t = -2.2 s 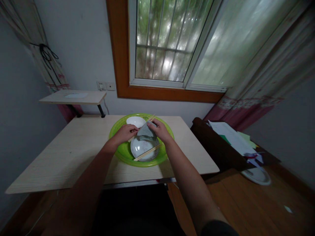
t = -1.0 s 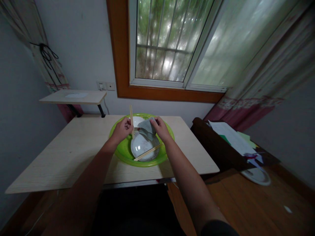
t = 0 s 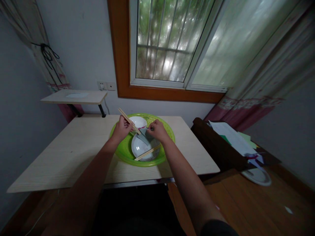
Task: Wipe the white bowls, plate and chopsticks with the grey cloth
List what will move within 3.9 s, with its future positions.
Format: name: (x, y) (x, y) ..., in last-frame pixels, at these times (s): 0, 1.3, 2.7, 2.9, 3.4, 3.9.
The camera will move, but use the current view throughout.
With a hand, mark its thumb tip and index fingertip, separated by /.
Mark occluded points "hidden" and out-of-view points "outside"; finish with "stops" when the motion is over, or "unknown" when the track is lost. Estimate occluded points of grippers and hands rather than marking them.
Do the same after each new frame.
pair of wooden chopsticks: (130, 122) (134, 126) (137, 125) (137, 124) (138, 128) (139, 129)
left hand: (134, 124)/(128, 121) (137, 128)/(136, 128) (134, 124)/(134, 125) (134, 124)/(133, 124) (137, 129)/(137, 129) (137, 129)/(136, 130)
right hand: (149, 130)/(149, 130) (141, 131)/(140, 130) (144, 127)/(143, 126) (146, 127)/(146, 126) (143, 130)/(142, 129) (143, 131)/(142, 129)

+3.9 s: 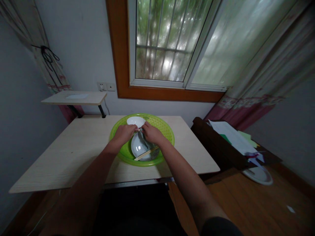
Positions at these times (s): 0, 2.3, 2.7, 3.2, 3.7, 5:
grey cloth: (145, 139) (146, 138) (151, 136) (148, 136) (153, 132) (153, 135)
left hand: (137, 129)/(136, 130) (137, 129)/(136, 129) (131, 126)/(132, 127) (136, 127)/(135, 128) (132, 126)/(133, 127) (133, 125)/(133, 127)
right hand: (142, 131)/(141, 129) (142, 130)/(143, 128) (149, 125)/(151, 124) (146, 125)/(147, 125) (156, 118)/(154, 120) (154, 120)/(153, 123)

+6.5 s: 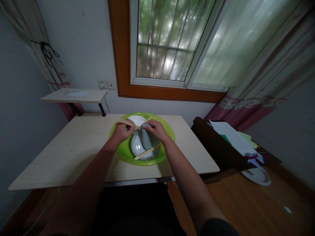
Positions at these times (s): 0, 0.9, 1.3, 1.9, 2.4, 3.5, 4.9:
grey cloth: (147, 138) (150, 139) (151, 138) (151, 133) (149, 135) (161, 120) (159, 122)
pair of wooden chopsticks: (130, 124) (136, 120) (136, 123) (136, 127) (137, 123) (137, 122) hidden
left hand: (134, 125)/(133, 127) (129, 119)/(128, 114) (133, 122)/(133, 122) (136, 126)/(137, 127) (133, 122)/(134, 124) (132, 123)/(133, 124) (147, 157)/(150, 153)
right hand: (143, 126)/(143, 125) (149, 126)/(148, 125) (149, 126)/(148, 125) (149, 122)/(148, 117) (147, 126)/(146, 124) (171, 114)/(171, 115) (165, 115)/(166, 115)

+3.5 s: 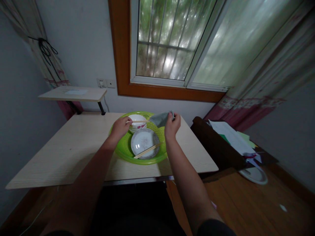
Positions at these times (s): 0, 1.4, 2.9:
grey cloth: (160, 119) (158, 121) (155, 126)
pair of wooden chopsticks: (136, 121) hidden (145, 151)
pair of wooden chopsticks: (146, 151) hidden (130, 129)
left hand: (131, 122)/(132, 123) (147, 156)/(150, 153) (122, 130)/(122, 132)
right hand: (171, 113)/(170, 114) (165, 114)/(166, 115) (157, 116)/(156, 117)

